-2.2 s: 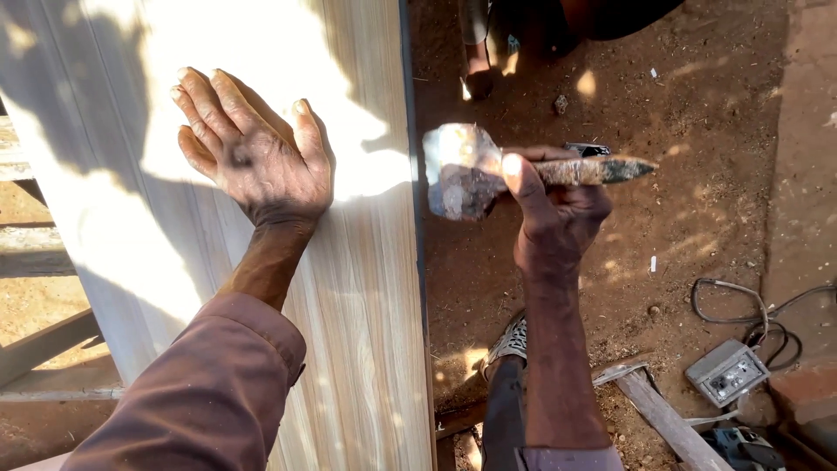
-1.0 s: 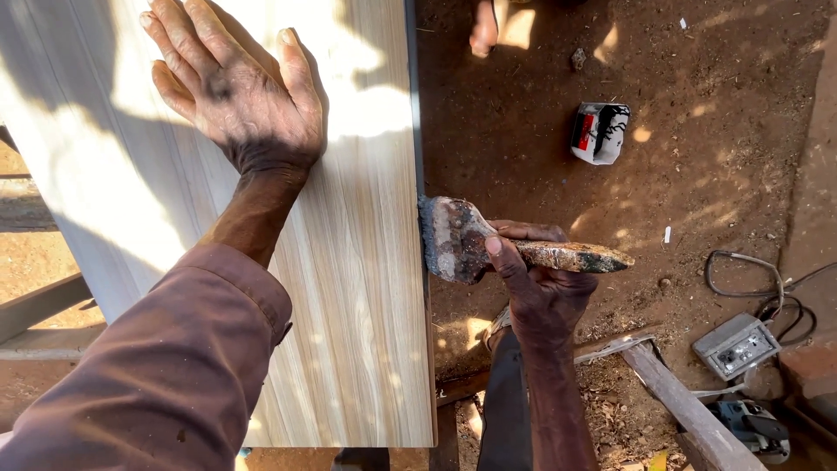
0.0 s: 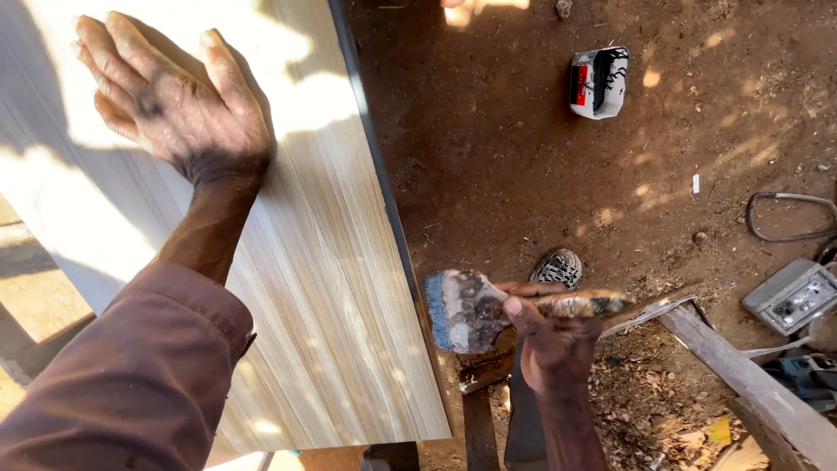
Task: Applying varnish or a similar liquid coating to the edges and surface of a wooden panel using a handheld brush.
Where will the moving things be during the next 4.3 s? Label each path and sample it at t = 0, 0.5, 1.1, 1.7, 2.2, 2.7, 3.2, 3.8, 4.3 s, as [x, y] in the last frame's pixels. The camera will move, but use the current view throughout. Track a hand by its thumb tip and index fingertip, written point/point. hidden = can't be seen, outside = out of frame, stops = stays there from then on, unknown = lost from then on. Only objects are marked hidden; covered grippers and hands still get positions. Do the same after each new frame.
paint-stained wide paintbrush: [497, 309] [437, 246] [477, 223] [477, 279] [464, 185] [455, 178] [468, 198] outside [475, 37]
left hand: [207, 38]/[108, 16] [195, 29]/[106, 8] [196, 28]/[110, 5] [195, 29]/[105, 7] [195, 27]/[106, 4] [201, 24]/outside [199, 27]/outside [198, 14]/outside [195, 9]/outside
right hand: [512, 300]/[515, 304] [459, 222]/[447, 218] [496, 210]/[498, 226] [488, 261]/[494, 277] [476, 161]/[481, 182] [468, 162]/[471, 181] [475, 171]/[487, 196] outside/[442, 5] [484, 8]/[494, 53]

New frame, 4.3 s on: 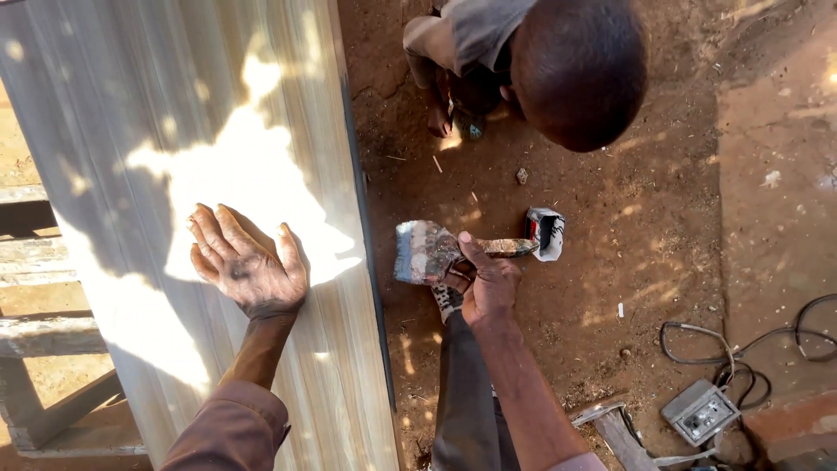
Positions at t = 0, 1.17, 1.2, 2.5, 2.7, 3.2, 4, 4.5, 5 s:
paint-stained wide paintbrush: [455, 251] [459, 141] [462, 141] [414, 63] [403, 52] [437, 58] [432, 46] [413, 90] [464, 74]
left hand: [286, 228]/[222, 207] outside outside [259, 118]/[191, 117] [260, 118]/[191, 115] [259, 113]/[189, 111] [261, 118]/[192, 114] [255, 100]/[200, 109] [258, 104]/[202, 119]
right hand: [462, 238]/[466, 261] [480, 128]/[478, 133] [481, 129]/[478, 136] [435, 48]/[419, 48] [426, 40]/[412, 41] [453, 35]/[441, 40] [456, 27]/[445, 31] [436, 71]/[426, 72] [484, 59]/[480, 58]

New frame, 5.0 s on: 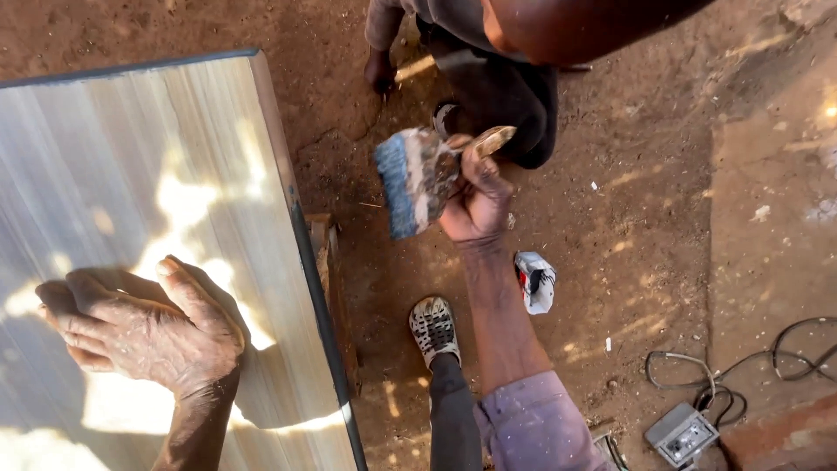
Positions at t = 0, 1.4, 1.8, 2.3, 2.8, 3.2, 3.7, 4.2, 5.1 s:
paint-stained wide paintbrush: [442, 167] [340, 153] [382, 154] [392, 236] [377, 150] [354, 59] [347, 95] [413, 89] [350, 83]
left hand: [163, 260]/[85, 271] [172, 255]/[77, 259] [170, 261]/[76, 262] [172, 256]/[78, 265] [175, 249]/[75, 258] [164, 251]/[66, 263] stops
right hand: [466, 152]/[461, 148] [353, 129]/[353, 146] [389, 153]/[394, 149] [379, 244]/[388, 228] [374, 159]/[379, 146] [333, 63]/[345, 54] [325, 99]/[343, 69] [417, 80]/[423, 62] [359, 60]/[374, 91]

